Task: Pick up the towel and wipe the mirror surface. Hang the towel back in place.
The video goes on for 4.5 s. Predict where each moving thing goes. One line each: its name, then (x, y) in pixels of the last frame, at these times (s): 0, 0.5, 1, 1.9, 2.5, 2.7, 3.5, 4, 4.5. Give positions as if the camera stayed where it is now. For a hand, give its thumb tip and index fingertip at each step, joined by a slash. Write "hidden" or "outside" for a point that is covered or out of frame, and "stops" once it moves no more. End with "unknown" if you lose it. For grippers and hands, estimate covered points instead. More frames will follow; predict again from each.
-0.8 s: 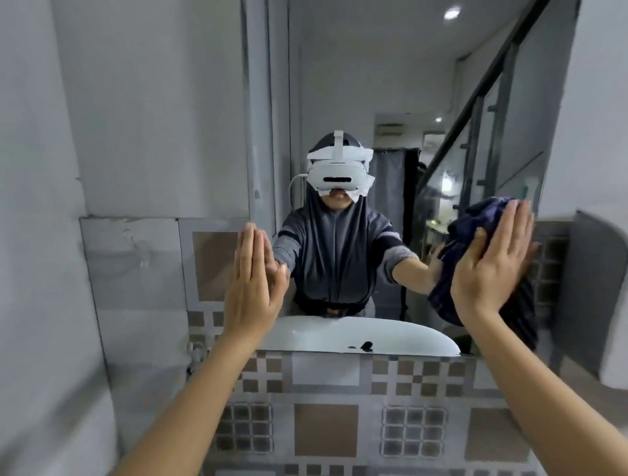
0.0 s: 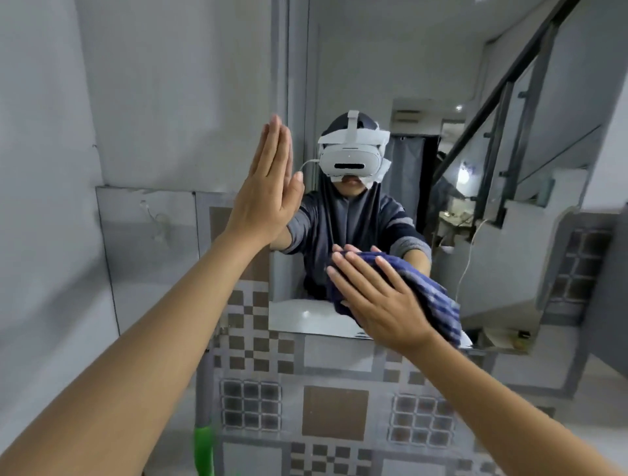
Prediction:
blue plaid towel: (402, 292) (458, 335) (344, 332) (380, 344) (342, 368) (287, 402) (120, 426) (142, 248) (157, 265)
left hand: (297, 168)/(277, 125) (308, 168)/(280, 132) (297, 214)/(280, 172) (338, 313)/(336, 301) (322, 299)/(327, 295) (279, 309)/(285, 304) (60, 347)/(77, 323) (85, 187)/(109, 180) (114, 208)/(128, 197)
right hand: (355, 294)/(340, 261) (470, 307)/(502, 297) (301, 328)/(285, 297) (349, 323)/(350, 293) (328, 336)/(348, 290) (294, 360)/(307, 313) (165, 318)/(153, 310) (170, 182)/(155, 174) (180, 206)/(167, 199)

